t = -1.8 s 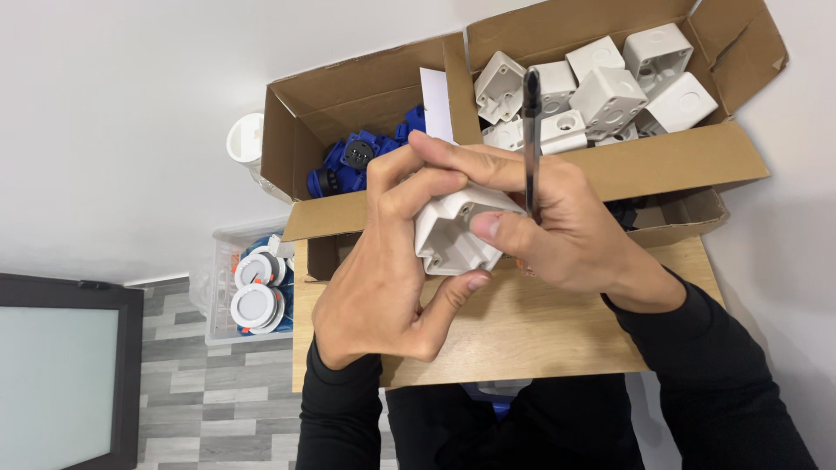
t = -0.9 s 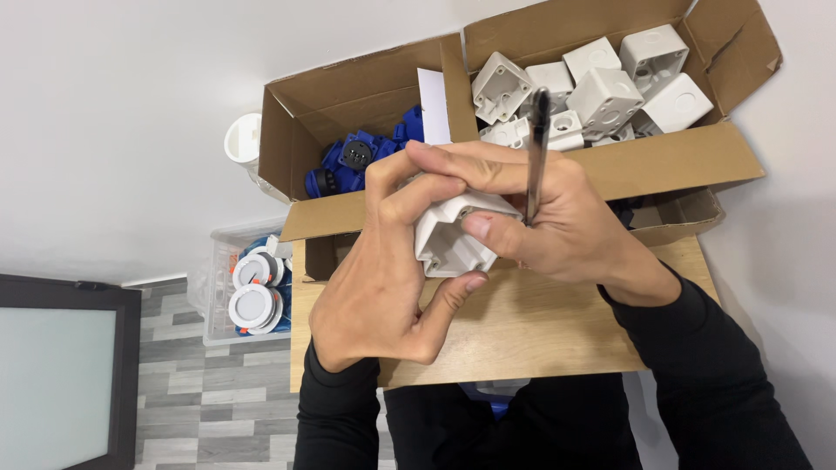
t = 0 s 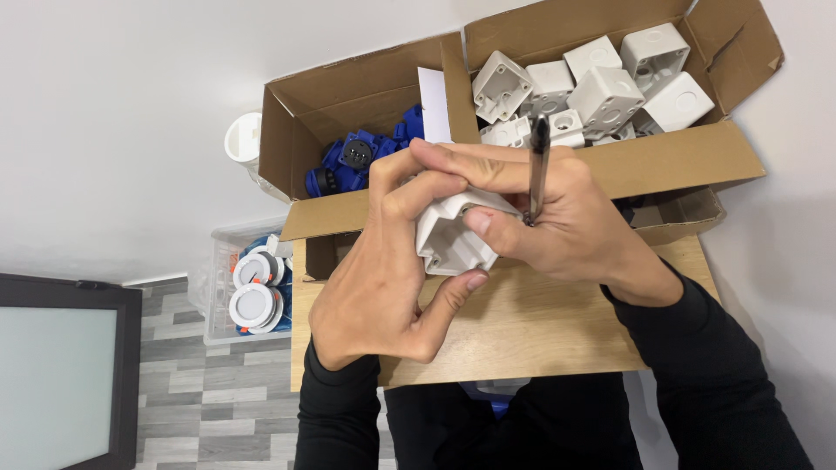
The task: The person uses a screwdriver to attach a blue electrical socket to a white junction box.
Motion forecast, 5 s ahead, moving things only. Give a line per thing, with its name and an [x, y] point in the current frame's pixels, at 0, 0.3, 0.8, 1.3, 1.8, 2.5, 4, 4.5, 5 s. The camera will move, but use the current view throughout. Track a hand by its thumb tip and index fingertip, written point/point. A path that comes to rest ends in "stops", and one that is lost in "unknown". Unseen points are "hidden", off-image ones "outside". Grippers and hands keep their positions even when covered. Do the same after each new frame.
empty white junction box: [464, 231] [461, 233] [464, 231] [465, 231] [463, 228] [469, 222] [436, 248] [431, 258] [420, 241]
orange-handled screwdriver: [534, 209] [536, 208] [536, 209] [534, 208] [526, 203] [526, 195] [640, 207] [624, 239] [626, 236]
left hand: [481, 271]/[454, 179] [477, 272]/[452, 180] [481, 272]/[454, 180] [483, 268]/[454, 179] [482, 264]/[449, 175] [483, 253]/[454, 173] [476, 303]/[408, 205] [500, 302]/[437, 198] [475, 282]/[406, 201]
right hand: [466, 218]/[428, 157] [468, 216]/[429, 156] [468, 216]/[431, 155] [466, 215]/[426, 154] [466, 201]/[420, 145] [470, 195]/[421, 148] [528, 241]/[547, 227] [511, 254]/[499, 204] [527, 251]/[496, 186]

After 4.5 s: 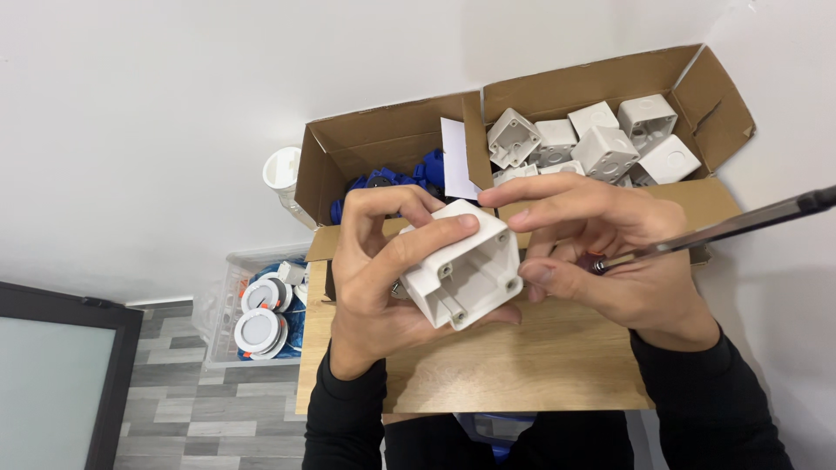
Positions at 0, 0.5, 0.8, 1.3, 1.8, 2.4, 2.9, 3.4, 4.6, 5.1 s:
empty white junction box: [461, 265] [456, 247] [465, 244] [462, 212] [502, 174] [554, 160] [538, 170] stops
orange-handled screwdriver: [620, 260] [622, 257] [641, 222] [757, 187] [814, 181] [831, 171] [803, 180] [658, 361] [772, 447] [766, 418]
white junction box with blue socket: hidden hidden hidden hidden hidden hidden hidden hidden [441, 207] [409, 256]
left hand: [514, 313]/[466, 219] [494, 291]/[442, 219] [499, 282]/[453, 194] [482, 256]/[448, 155] [514, 204]/[464, 137] [531, 191]/[534, 118] [466, 226]/[452, 202] [328, 200]/[318, 199] [440, 206]/[418, 229] [398, 258]/[402, 253]
right hand: [525, 271]/[517, 227] [539, 268]/[514, 213] [578, 215]/[528, 164] outside/[686, 96] outside/[724, 91] outside/[727, 97] [835, 142]/[700, 117] [671, 378]/[661, 347] [746, 437]/[746, 430] [774, 417]/[770, 415]

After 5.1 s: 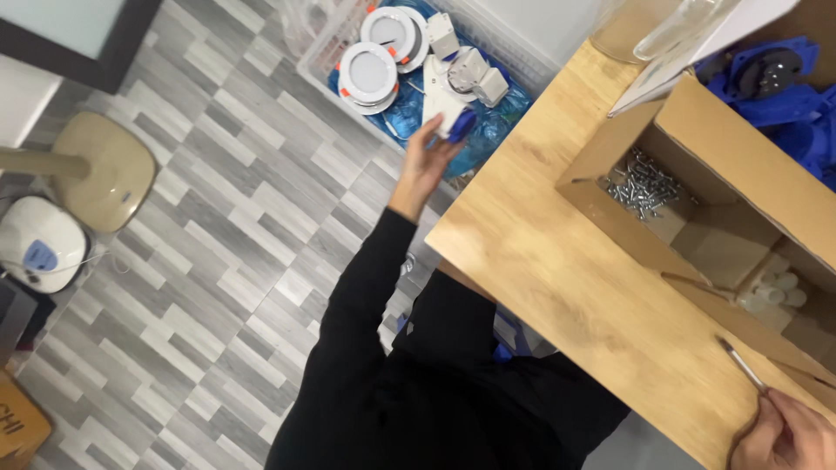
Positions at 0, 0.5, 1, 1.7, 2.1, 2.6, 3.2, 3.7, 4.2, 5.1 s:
orange-handled screwdriver: [767, 392] [753, 355] [660, 294] stops
white junction box with blue socket: [452, 120] [417, 246] [495, 317] [500, 311] [508, 320] [513, 320] [517, 320] [510, 316] [498, 312] [504, 325]
white plastic cable gland: hidden hidden [509, 311] [509, 311] hidden hidden hidden hidden [527, 236] hidden
left hand: [440, 120]/[442, 113] [412, 258]/[414, 213] [511, 338]/[526, 306] [540, 341]/[513, 318] [513, 329]/[538, 336] [513, 328]/[544, 342] [510, 329]/[542, 346] [535, 337]/[541, 314] [564, 261]/[528, 257] [507, 346]/[530, 333]
right hand: [776, 394]/[775, 392] [757, 355]/[753, 352] [503, 326]/[533, 287] [498, 324]/[528, 288] [501, 324]/[530, 291] [503, 326]/[530, 291] [500, 330]/[532, 292] [505, 328]/[531, 294] [499, 333]/[531, 295] [678, 335]/[720, 328]

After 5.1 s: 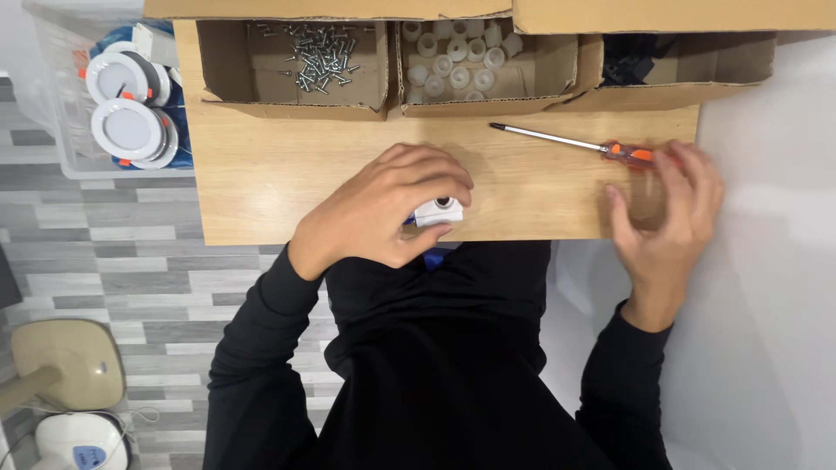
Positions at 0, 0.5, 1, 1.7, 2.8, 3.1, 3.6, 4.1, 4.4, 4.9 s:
orange-handled screwdriver: [602, 149] [597, 165] [568, 227] [551, 229] stops
white junction box with blue socket: [436, 208] [386, 202] [389, 200] [403, 195] stops
left hand: [444, 229]/[464, 209] [376, 243]/[368, 177] [402, 223]/[401, 181] [423, 216]/[413, 175] stops
right hand: [618, 179]/[656, 157] [626, 184]/[650, 166] [635, 232]/[633, 226] [612, 225]/[604, 222] [583, 238]/[581, 226] [606, 245]/[584, 214] [581, 249]/[599, 231] [579, 242]/[590, 231] [595, 239]/[596, 209] [583, 249]/[605, 233]

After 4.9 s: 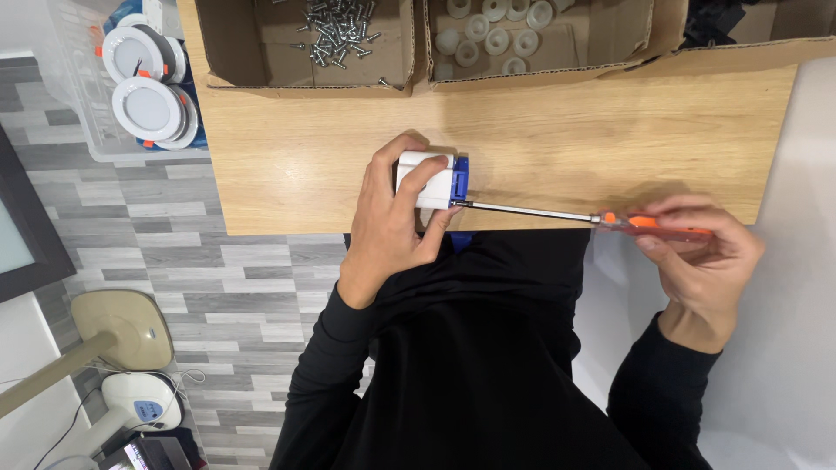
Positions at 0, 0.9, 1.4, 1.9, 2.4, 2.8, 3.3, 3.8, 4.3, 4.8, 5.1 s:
orange-handled screwdriver: [592, 218] [592, 225] [597, 219] [595, 217] [592, 219] [594, 216] [599, 219] [619, 222] [627, 217] [636, 201] [642, 205]
left hand: [456, 201]/[441, 160] [457, 199]/[441, 157] [459, 199]/[443, 156] [454, 201]/[443, 157] [453, 204]/[442, 156] [456, 203]/[441, 158] [462, 199]/[441, 158] [472, 202]/[473, 202] [322, 57]/[307, 63] [475, 217]/[439, 157] [484, 226]/[457, 175]
right hand: [636, 240]/[664, 222] [671, 204]/[637, 219] [641, 246]/[662, 228] [641, 233]/[661, 221] [647, 224]/[650, 211] [643, 250]/[657, 201] [642, 241]/[657, 224] [660, 240]/[682, 228] [678, 245]/[692, 226] [731, 211]/[718, 207] [749, 234]/[723, 210]

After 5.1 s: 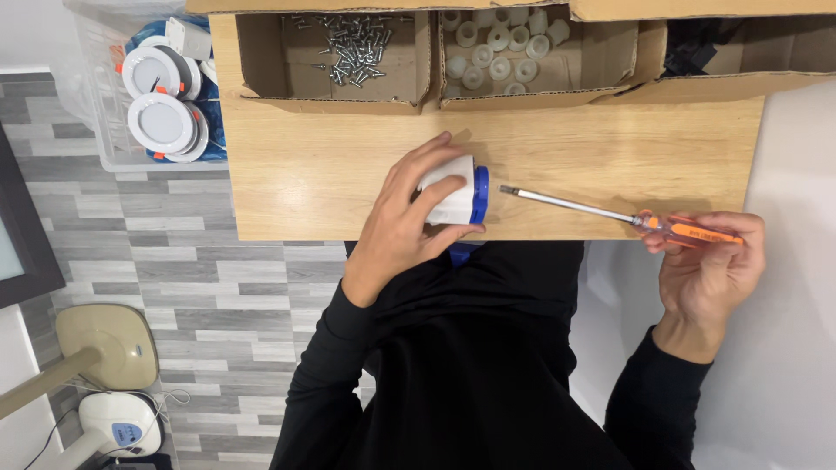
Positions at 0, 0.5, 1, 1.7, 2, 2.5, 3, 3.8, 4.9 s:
orange-handled screwdriver: [631, 219] [610, 233] [597, 234] stops
left hand: [488, 231]/[463, 183] [484, 224]/[461, 197] [488, 233]/[477, 186] stops
right hand: [728, 245]/[705, 225] [703, 248]/[684, 232] [673, 223]/[649, 235] [675, 233]/[645, 219] [647, 245]/[643, 234] [667, 227]/[637, 232] [643, 257]/[660, 244] [679, 255]/[664, 234] [646, 242]/[650, 230]

